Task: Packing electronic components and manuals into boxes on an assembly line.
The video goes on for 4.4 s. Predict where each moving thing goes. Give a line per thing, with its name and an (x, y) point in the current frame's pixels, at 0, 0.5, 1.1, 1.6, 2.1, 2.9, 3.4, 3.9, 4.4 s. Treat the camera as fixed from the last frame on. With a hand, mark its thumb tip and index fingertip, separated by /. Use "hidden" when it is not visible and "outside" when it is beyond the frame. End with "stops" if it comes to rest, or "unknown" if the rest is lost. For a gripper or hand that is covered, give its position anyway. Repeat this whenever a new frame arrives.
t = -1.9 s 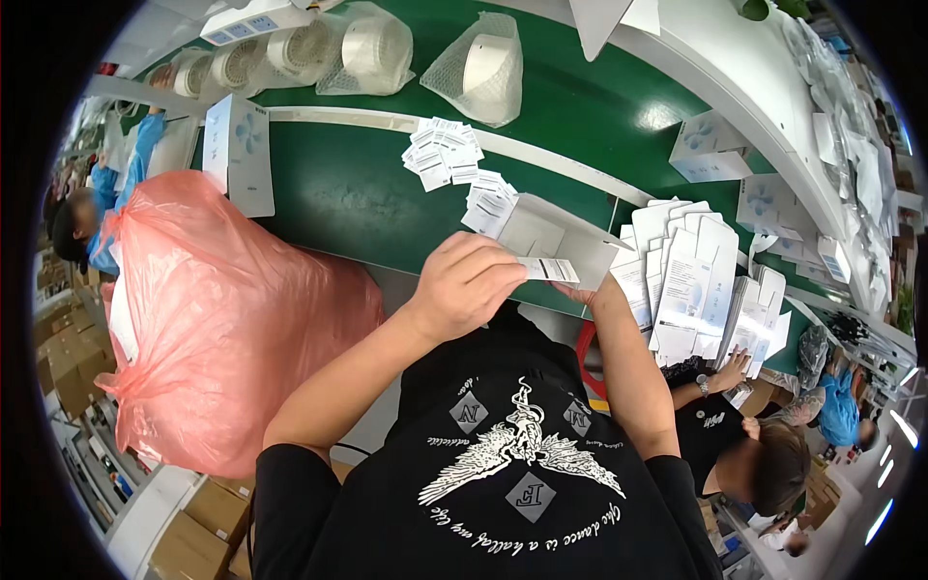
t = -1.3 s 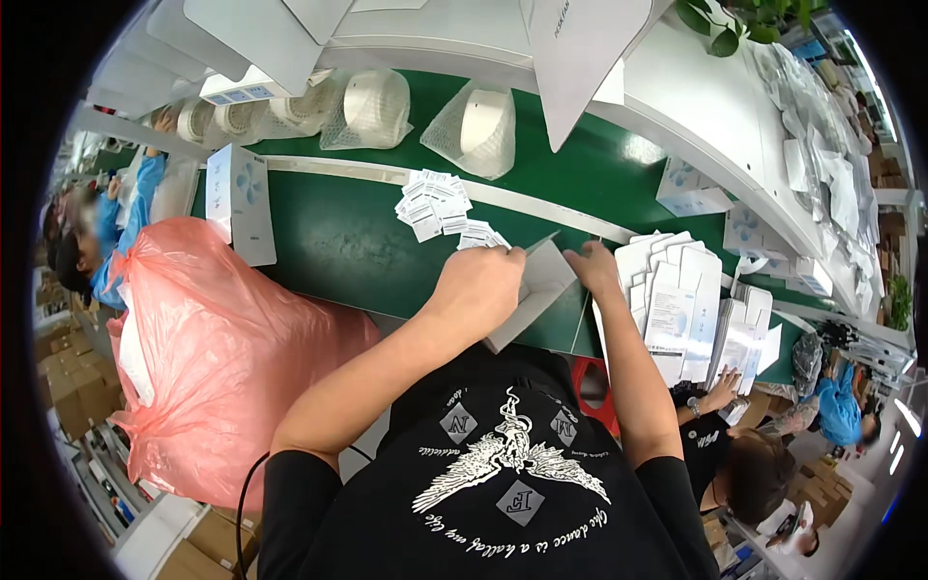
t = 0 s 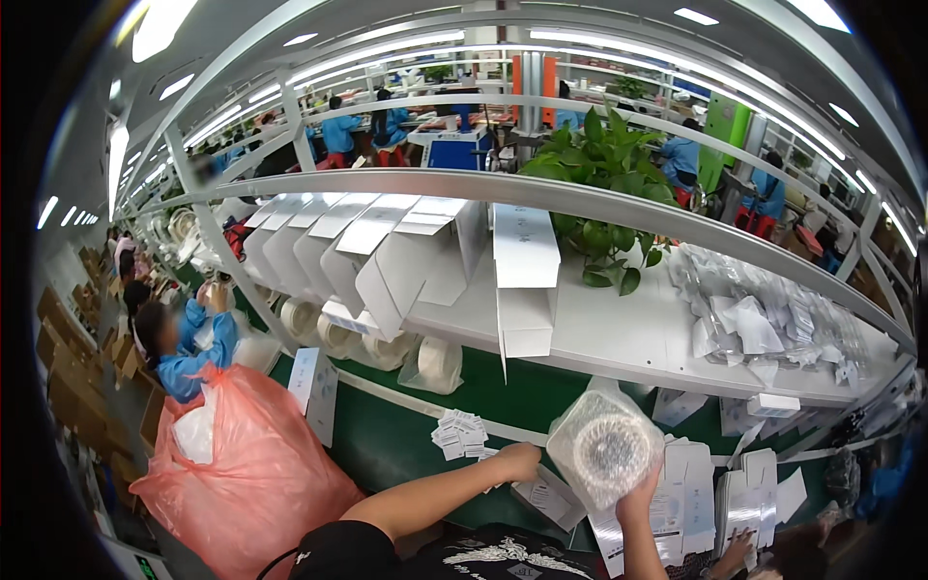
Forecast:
white and blue fan box: (548, 496) (532, 504) (565, 391) (587, 387) stops
white and blue fan box: (684, 500) (684, 500) (684, 500) (673, 493) (675, 497) (513, 479) (494, 477) (492, 488) (487, 490)
bubble-wrapped white fan: (606, 445) (524, 488) hidden hidden hidden hidden hidden hidden hidden
left hand: (532, 473)/(526, 470) (535, 469)/(529, 464) (417, 546)/(417, 543) outside (440, 502)/(437, 496) (524, 485)/(520, 482) (471, 485)/(457, 485) (466, 512)/(472, 443) (452, 509)/(453, 472)
right hand: (616, 466)/(646, 439) (552, 509)/(537, 478) (567, 380)/(570, 361) (636, 474)/(663, 455) (625, 525)/(661, 495) (548, 485)/(543, 469) (539, 481)/(559, 475) (474, 475)/(481, 493) (487, 498)/(491, 478)

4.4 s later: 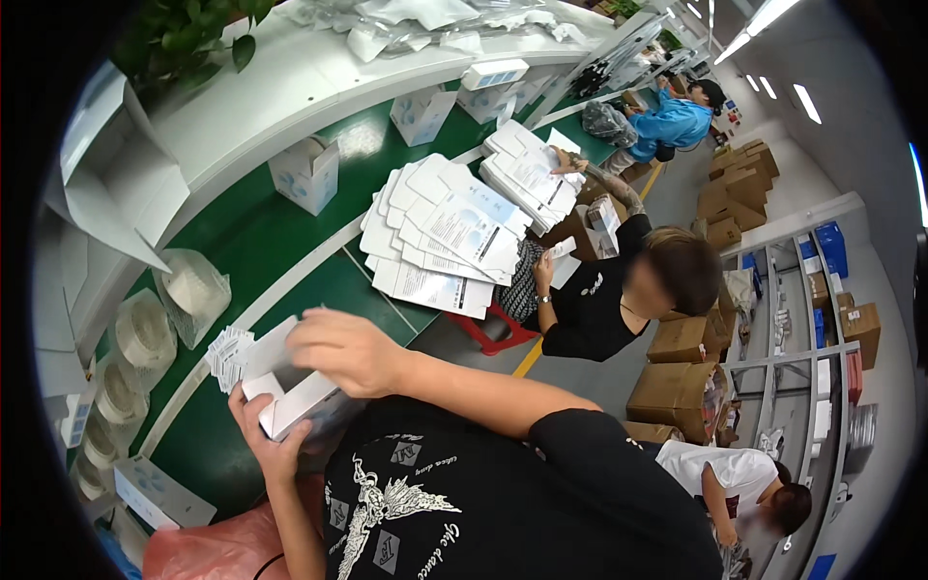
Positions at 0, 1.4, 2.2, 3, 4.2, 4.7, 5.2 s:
white and blue fan box: (297, 384) (356, 334) (324, 321) (350, 303) (389, 368) (363, 339) (295, 190)
bubble-wrapped white fan: (191, 293) (191, 293) (203, 283) (315, 193) (347, 346) (345, 331) (333, 258)
small white printed card: hidden (307, 371) (283, 406) hidden hidden hidden hidden
left hand: (309, 426)/(267, 399) (346, 403)/(317, 380) (290, 424)/(283, 425) (329, 304)/(323, 274) (344, 365)/(334, 354) (324, 358)/(319, 367) (346, 388)/(331, 386)
right hand: (310, 387)/(289, 366) (380, 281)/(378, 303) (195, 261)/(198, 206) (338, 174)/(350, 139) (412, 342)/(371, 318) (382, 338)/(337, 330) (291, 158)/(291, 150)

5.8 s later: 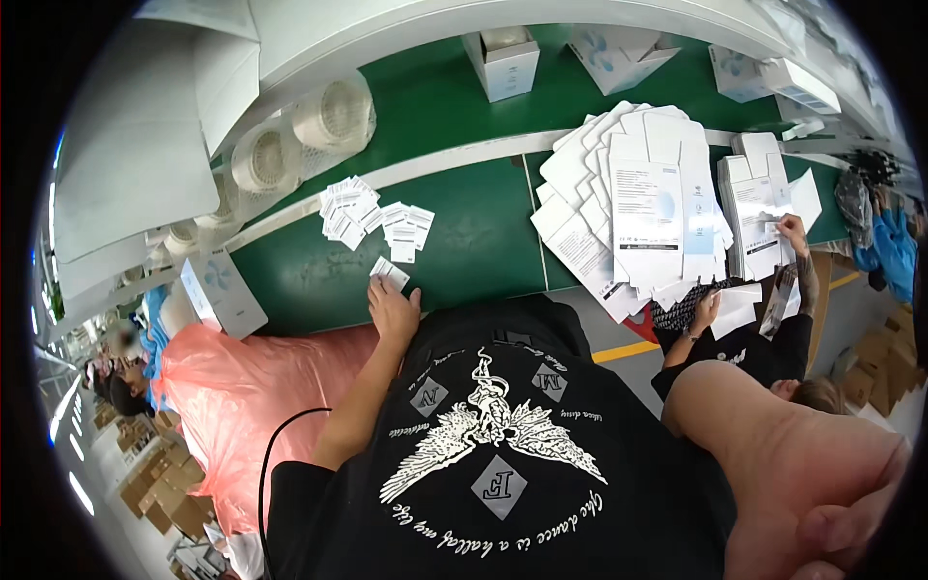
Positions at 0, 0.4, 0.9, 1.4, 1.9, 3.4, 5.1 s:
white and blue fan box: (660, 203) (666, 200) (519, 197) (410, 285) (373, 328) (294, 388) (455, 262)
small white printed card: (389, 274) (375, 240) hidden hidden hidden hidden hidden
left hand: (414, 292)/(385, 276) (385, 254)/(360, 237) (504, 261)/(509, 235) (380, 250)/(372, 242) (411, 318)/(328, 242) (355, 329)/(339, 301) (430, 318)/(426, 300)
right hand: (791, 518)/(831, 506) (621, 256)/(649, 215) (602, 275)/(576, 238) (484, 256)/(498, 236) (437, 280)/(458, 290) (382, 244)/(378, 212) (515, 206)/(496, 227)

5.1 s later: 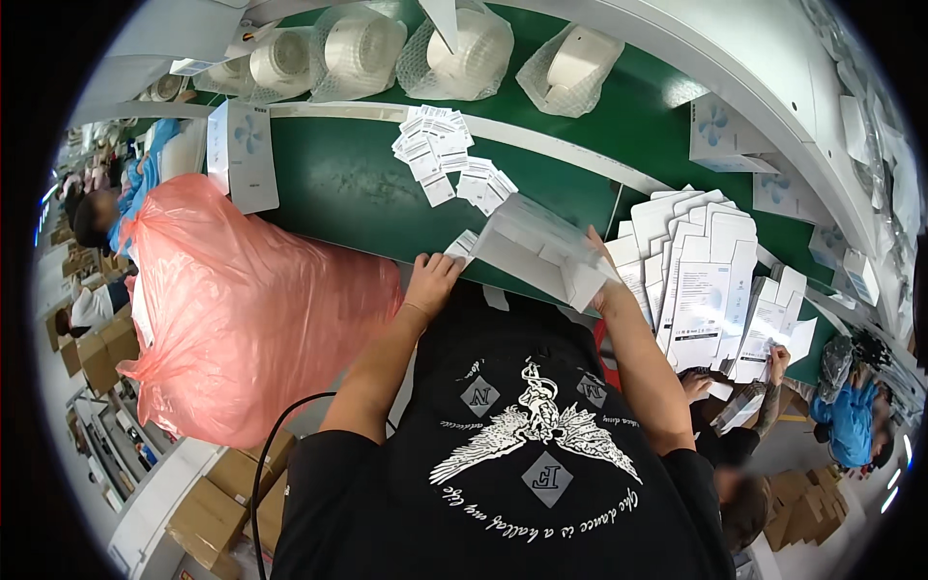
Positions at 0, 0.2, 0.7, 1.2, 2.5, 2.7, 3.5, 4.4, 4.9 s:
white and blue fan box: (539, 249) (552, 235) (556, 235) (529, 211) (500, 264) (509, 269) (491, 266) (611, 156) (652, 106)
bubble-wrapped white fan: (573, 70) (573, 70) (574, 84) (644, 102) (568, 279) (611, 281) (536, 243) hidden hidden
small white printed card: (463, 248) (466, 261) (488, 255) hidden hidden hidden hidden hidden hidden
left hand: (454, 280)/(459, 261) (446, 279)/(455, 269) (456, 270)/(453, 263) (604, 249)/(642, 213) (530, 206)/(535, 193) (522, 219)/(531, 208) (493, 209)/(484, 210) (415, 318)/(411, 319) (416, 365)/(415, 365)
right hand: (595, 225)/(564, 232) (601, 222)/(581, 238) (567, 39)/(608, 24) (645, 98)/(688, 76) (565, 321)/(614, 283) (606, 335)/(667, 304) (541, 287)/(520, 245) (642, 154)/(658, 117) (680, 122)/(693, 97)

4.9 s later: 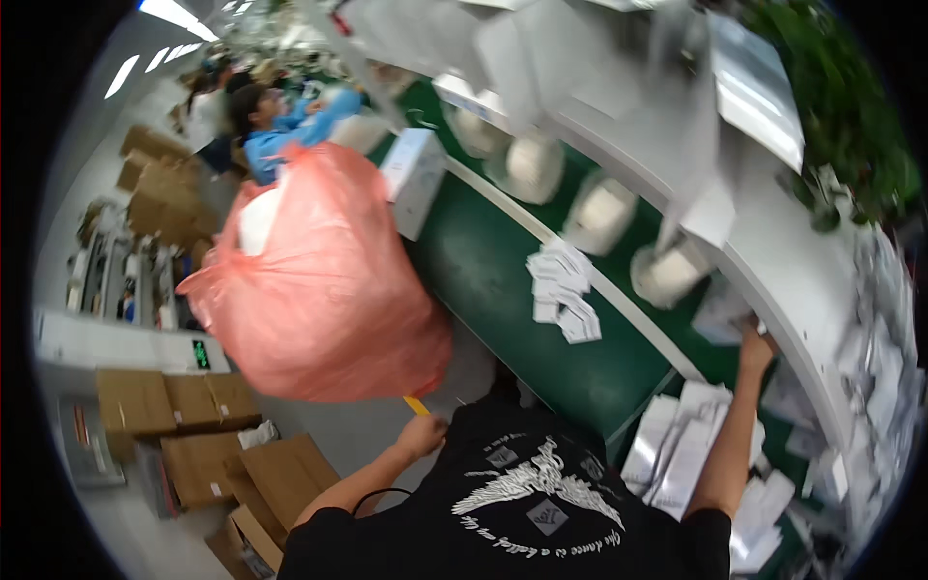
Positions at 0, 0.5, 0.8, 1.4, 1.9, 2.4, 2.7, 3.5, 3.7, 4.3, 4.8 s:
white and blue fan box: (722, 312) (744, 332) stops
white and blue fan box: hidden (706, 479) (711, 487) (621, 384) (507, 345) (536, 348) (545, 371) (623, 392) (616, 386) stops
bubble-wrapped white fan: (670, 271) (670, 271) (670, 271) (670, 271) (670, 271) (670, 271) (670, 271) (670, 271) (670, 271) (719, 319) (736, 410)
small white printed card: hidden hidden hidden hidden hidden hidden hidden (572, 321) (548, 336) (521, 364) (602, 402)
left hand: (443, 427)/(441, 426) (501, 369)/(499, 365) (635, 438)/(655, 432) (579, 369)/(577, 355) (535, 379)/(585, 303) (530, 380)/(560, 343) (547, 393)/(569, 359) (572, 370)/(578, 328) (531, 387)/(547, 349) (502, 376)/(509, 370) (577, 397)/(589, 396)
right hand: (738, 330)/(756, 312) (651, 471)/(682, 464) (673, 486)/(689, 473) (665, 407)/(684, 416) (561, 357)/(572, 363) (630, 394)/(641, 381) (601, 394)/(618, 382) (666, 394)/(648, 393) (658, 380)/(655, 389) (719, 310)/(759, 315) (735, 449)/(762, 459)

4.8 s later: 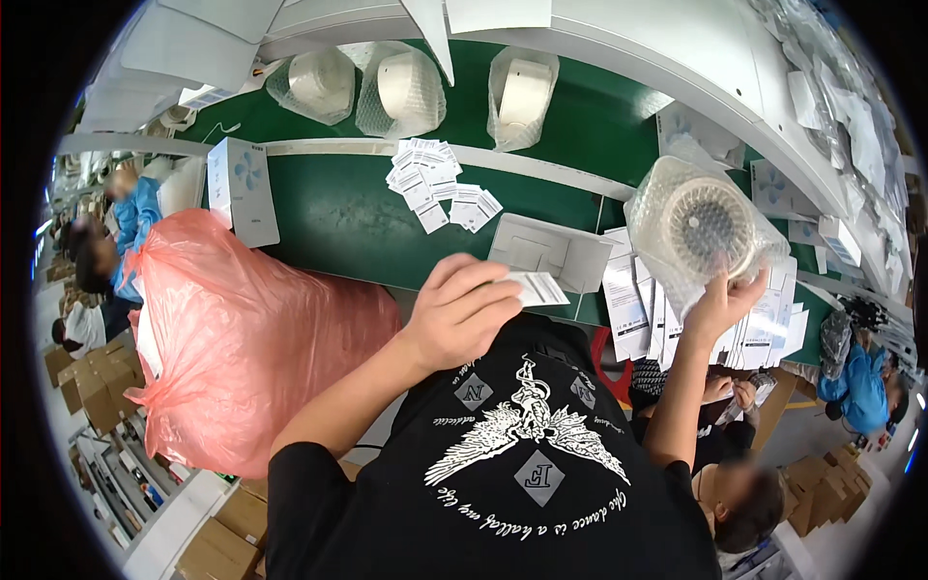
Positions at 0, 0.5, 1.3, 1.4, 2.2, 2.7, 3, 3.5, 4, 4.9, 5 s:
white and blue fan box: (548, 254) (526, 267) (434, 270) (430, 271) (638, 193) (662, 134) stops
white and blue fan box: (478, 22) (478, 22) (478, 22) (478, 22) (478, 22) (245, 181) (500, 243) (543, 261) stops
bubble-wrapped white fan: (702, 228) (669, 375) (477, 293) (386, 282) hidden hidden hidden hidden hidden hidden hidden
bubble-wrapped white fan: (521, 97) (521, 97) (521, 97) (521, 97) (521, 97) (521, 97) (572, 115) (618, 158) (641, 290) (617, 340) (587, 320)
small white printed card: (534, 289) (487, 271) (438, 253) hidden hidden hidden hidden hidden hidden hidden hidden
small white printed card: hidden hidden hidden hidden hidden hidden hidden (426, 206) (437, 249) hidden hidden
left hand: (501, 302)/(510, 295) (596, 262)/(595, 261) (404, 237)/(398, 219) (421, 238)/(419, 229) (419, 115)/(374, 75) (73, 361)/(53, 288) (459, 239)/(462, 249) (461, 250)/(440, 216) (431, 301)/(440, 279) (544, 235)/(549, 222) (532, 228)/(530, 214)
right hand: (718, 257)/(753, 253) (684, 396)/(709, 393) (578, 332)/(629, 305) (545, 327)/(586, 291) (644, 201)/(674, 164) (674, 120)/(687, 105) (557, 95)/(599, 78) (645, 176)/(689, 149) (682, 315)/(737, 309) (670, 358)/(737, 358) (652, 352)/(728, 350)

